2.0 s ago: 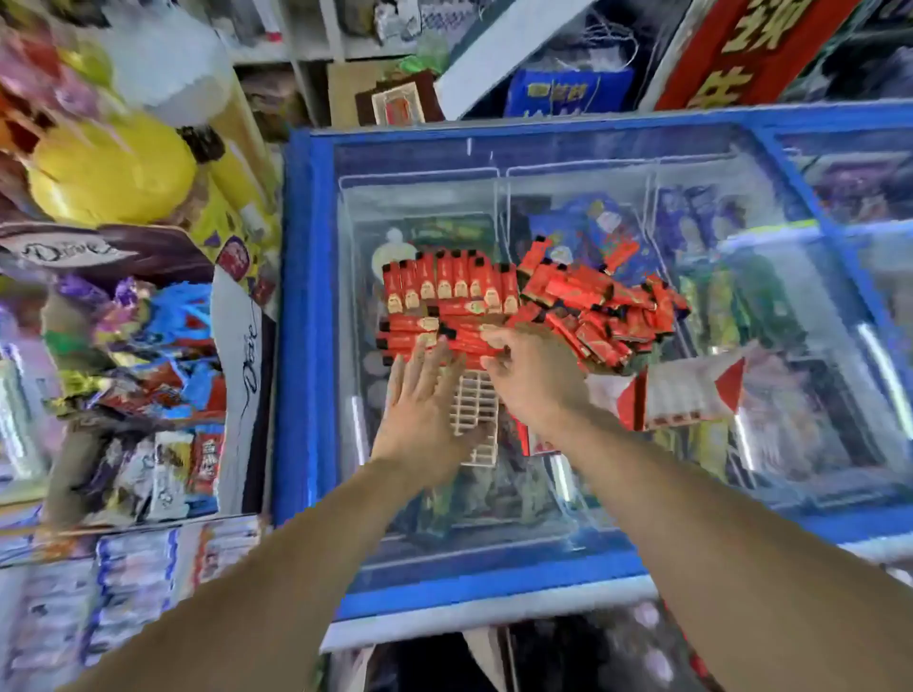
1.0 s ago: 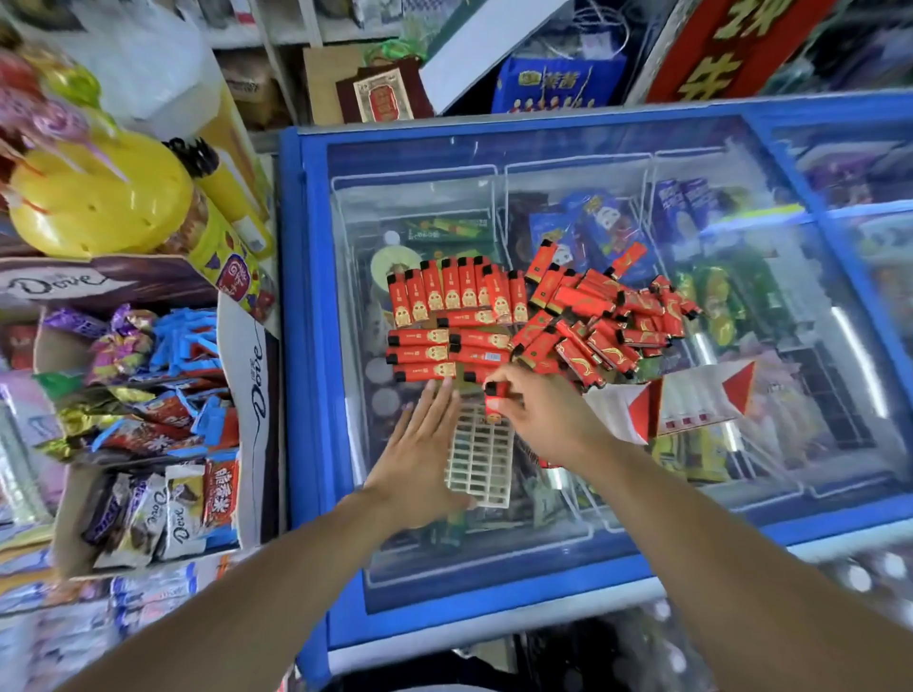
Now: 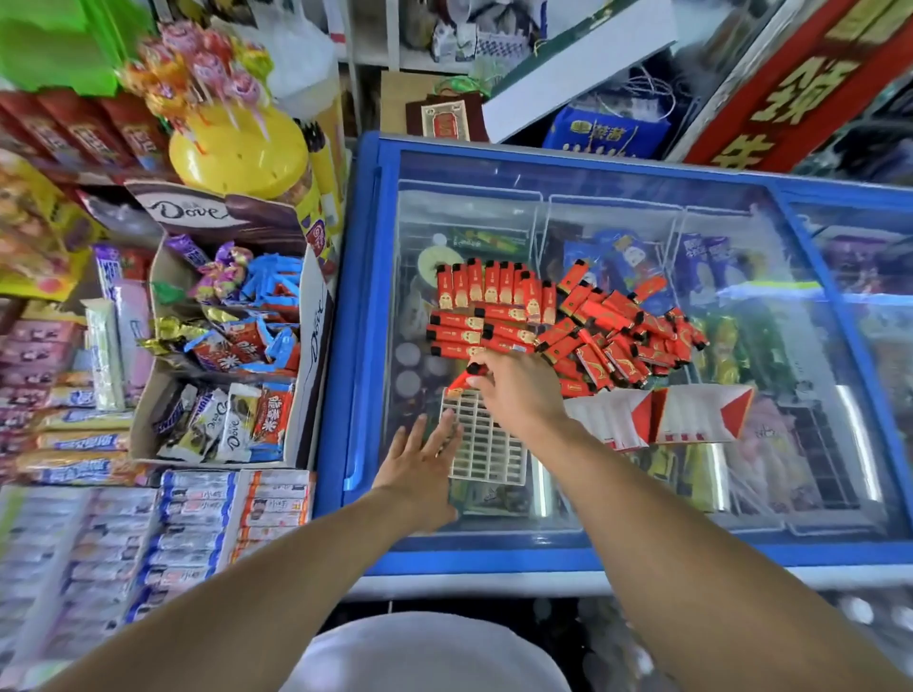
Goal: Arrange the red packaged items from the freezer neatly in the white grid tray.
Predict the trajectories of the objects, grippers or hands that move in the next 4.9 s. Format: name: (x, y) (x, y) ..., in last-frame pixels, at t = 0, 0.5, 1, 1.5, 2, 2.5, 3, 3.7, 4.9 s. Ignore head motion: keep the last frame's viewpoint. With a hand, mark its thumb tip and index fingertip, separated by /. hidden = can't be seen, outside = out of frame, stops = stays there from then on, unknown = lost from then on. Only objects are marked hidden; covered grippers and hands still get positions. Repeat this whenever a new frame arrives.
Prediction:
white grid tray: (484, 437) (484, 437) (484, 437) (484, 437) (489, 403) (508, 400) (508, 400) (508, 400) (478, 408)
red lighter with black cap: (462, 380) (462, 378) (458, 371) (437, 364) stops
red lighter with black cap: hidden hidden hidden hidden hidden (613, 307) (664, 341) (664, 410) (646, 397)
left hand: (456, 505)/(460, 420) (461, 488)/(463, 411) (464, 476)/(464, 404) (467, 461)/(457, 391) (499, 455)/(484, 379) (579, 456)/(598, 367) (555, 444)/(585, 367) (535, 434)/(567, 357) (503, 478)/(482, 395)
right hand: (469, 374)/(471, 354) (468, 374)/(467, 360) (470, 367)/(465, 357) (531, 346)/(507, 319) (577, 326)/(541, 325) (606, 313)/(600, 298) (648, 351)/(653, 336) (636, 411)/(653, 407) (648, 397)/(646, 389)

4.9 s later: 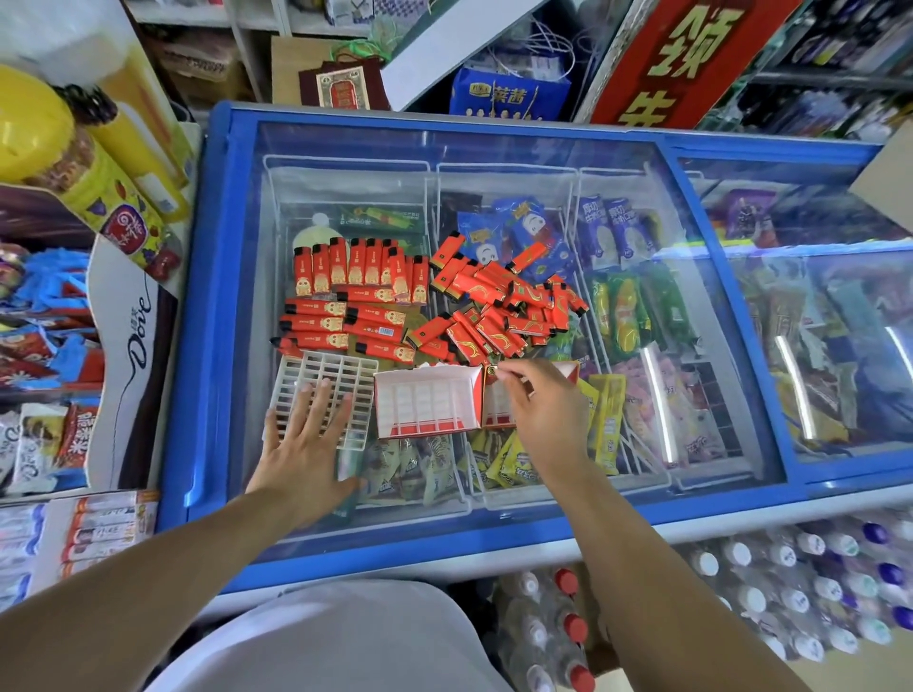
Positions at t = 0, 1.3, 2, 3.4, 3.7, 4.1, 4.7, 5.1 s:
white grid tray: (322, 402) (317, 413) (316, 421) stops
red lighter with black cap: (428, 331) (408, 376) (394, 385) (386, 383) stops
red lighter with black cap: hidden (387, 350) (387, 350) (387, 350) (387, 350) (387, 350) (354, 321) (285, 365)
left hand: (370, 472)/(342, 387) (375, 482)/(350, 398) (368, 498)/(349, 407) (365, 501)/(350, 409) (362, 498)/(347, 409) (328, 506)/(312, 417) (318, 520)/(308, 423) (319, 527)/(311, 426)
right hand: (506, 372)/(505, 364) (398, 387)/(401, 367) (397, 390)/(398, 372) (391, 384)/(388, 379) (375, 336)/(374, 329) (372, 323)/(370, 322) (373, 323)/(370, 325) (291, 374)/(291, 357)

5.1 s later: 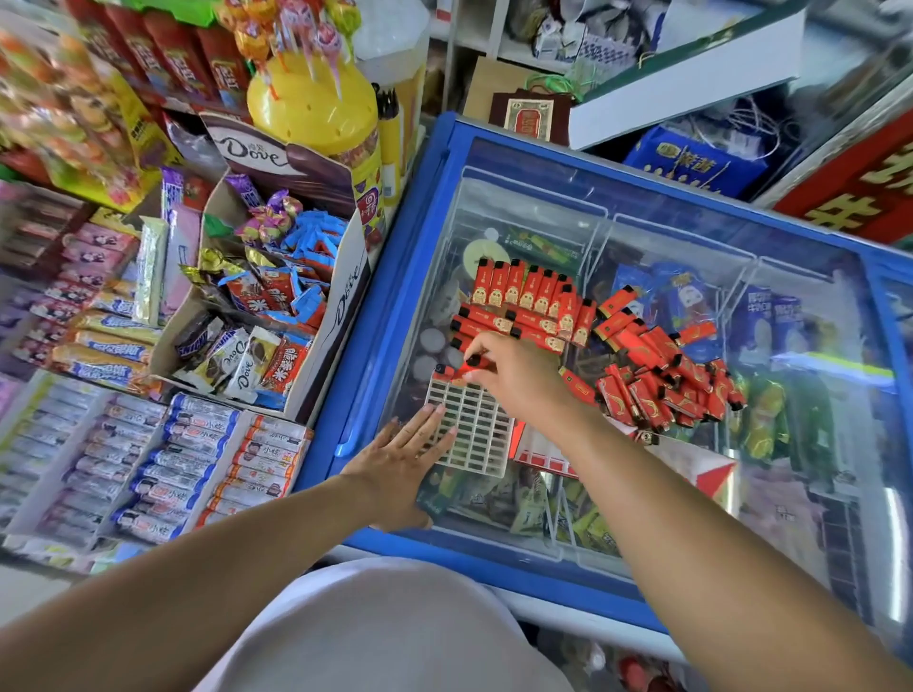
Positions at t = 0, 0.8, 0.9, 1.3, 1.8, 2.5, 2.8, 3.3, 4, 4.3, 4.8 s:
red lighter with black cap: hidden (540, 387) (540, 387) (531, 385) (491, 365) (484, 361) (478, 376) (473, 366) stops
red lighter with black cap: (474, 348) (474, 348) (474, 348) (474, 348) (474, 348) (474, 348) (474, 348) (468, 347) (500, 364) (503, 373) (495, 367)
left hand: (433, 518)/(454, 424) (436, 521)/(455, 426) (437, 517)/(454, 425) (433, 512)/(453, 424) (434, 517)/(453, 424) (435, 514)/(454, 424) (436, 512)/(453, 423) (413, 480)/(434, 404) (423, 484)/(450, 409) stops
right hand: (464, 375)/(467, 359) (439, 370)/(445, 355) (427, 379)/(443, 347) (528, 390)/(524, 369) (489, 367)/(492, 346) (479, 365)/(485, 346) (467, 384)/(473, 369) (480, 357)/(475, 342) (495, 370)/(504, 354) (500, 375)/(507, 359) (486, 372)/(493, 354)

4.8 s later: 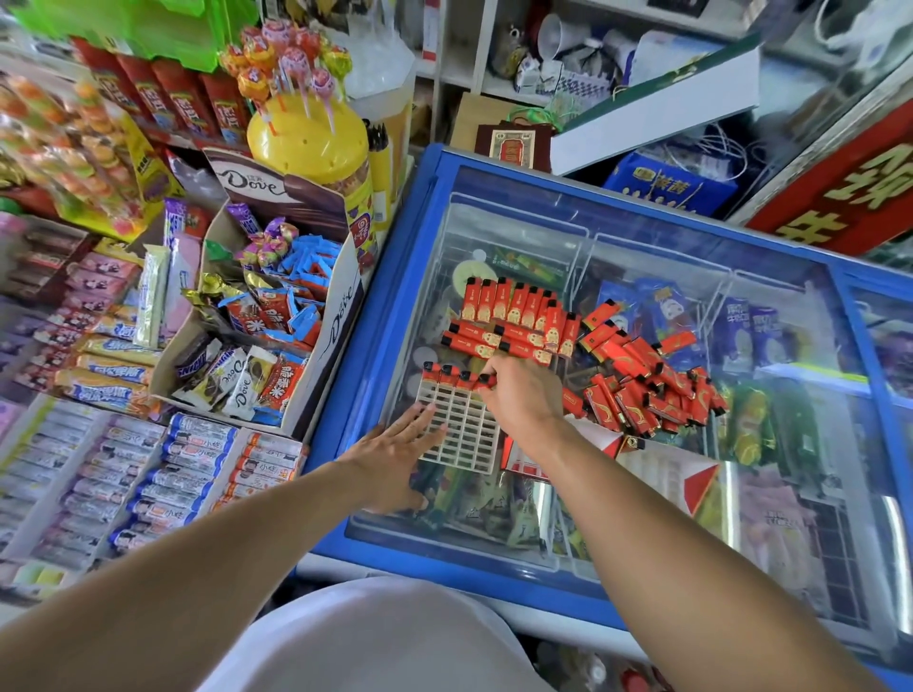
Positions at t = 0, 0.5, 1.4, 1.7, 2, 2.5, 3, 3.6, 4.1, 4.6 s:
red lighter with black cap: (571, 401) (565, 397) (510, 379) (525, 377) (589, 406) (556, 430) (550, 424) stops
red lighter with black cap: hidden hidden hidden hidden hidden (610, 412) (610, 412) (586, 404) (579, 394) (584, 411)
left hand: (424, 496)/(446, 421) (433, 503)/(446, 419) (434, 503)/(446, 419) (434, 497)/(445, 418) (470, 480)/(489, 407) (504, 472)/(538, 405) (504, 481)/(543, 413) (471, 496)/(476, 423) (463, 513)/(468, 429) (458, 515)/(467, 430)
right hand: (476, 384)/(483, 367) (575, 391)/(567, 378) (514, 391)/(503, 374) (517, 387)/(519, 369) (597, 402)/(592, 385) (552, 435)/(557, 419) (560, 433)/(554, 426) (604, 416)/(613, 404) (578, 402)/(572, 378) (578, 413)/(586, 398)

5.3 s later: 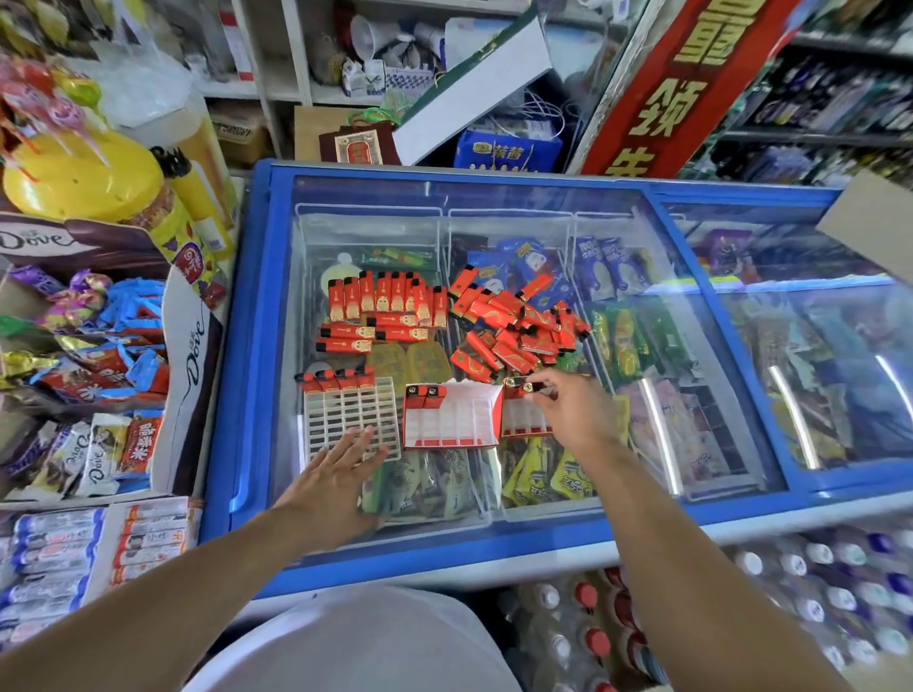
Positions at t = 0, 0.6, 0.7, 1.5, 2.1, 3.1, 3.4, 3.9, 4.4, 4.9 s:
red lighter with black cap: (472, 367) (472, 367) (472, 367) (450, 360) (422, 350) (564, 388) (554, 387) (552, 384) hidden hidden
left hand: (390, 510)/(388, 434) (389, 515)/(387, 436) (390, 517)/(387, 436) (362, 505)/(346, 424) (363, 509)/(348, 427) (411, 505)/(420, 430) (408, 499)/(421, 429) (407, 482)/(419, 414) (394, 476)/(412, 411) (380, 495)/(370, 426)
right hand: (528, 393)/(529, 375) (515, 374)/(520, 363) (514, 362)/(513, 351) (463, 365)/(474, 363) (411, 361)/(415, 343) (554, 390)/(560, 383) (548, 386)/(543, 380) (542, 378)/(549, 376) (535, 365)/(534, 356) (455, 385)/(442, 377)

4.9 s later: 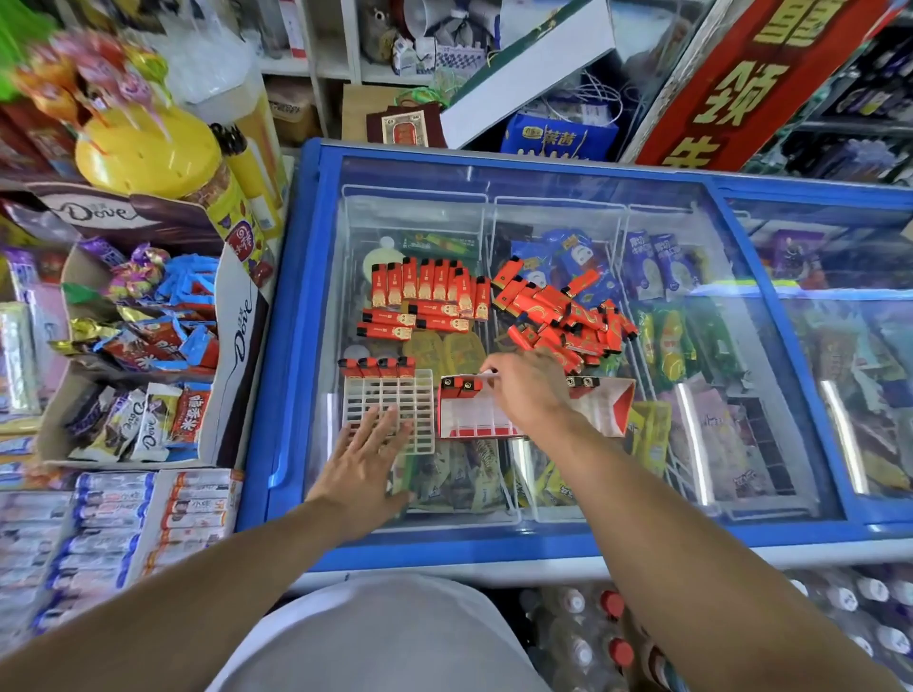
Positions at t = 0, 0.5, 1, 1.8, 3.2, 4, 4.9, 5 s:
red lighter with black cap: (525, 347) (525, 347) (525, 347) (508, 336) (612, 391) (601, 377) (588, 371) (588, 371)
left hand: (412, 485)/(406, 415) (413, 479)/(409, 411) (414, 475)/(410, 410) (408, 482)/(410, 411) (438, 485)/(451, 413) (443, 477)/(453, 406) (403, 473)/(399, 403) (403, 474)/(399, 404)
right hand: (495, 380)/(482, 371) (543, 399)/(539, 359) (570, 378)/(553, 356) (505, 336)/(514, 340) (609, 396)/(614, 382) (603, 382)/(609, 372) (590, 374)/(583, 367) (594, 373)/(585, 364)

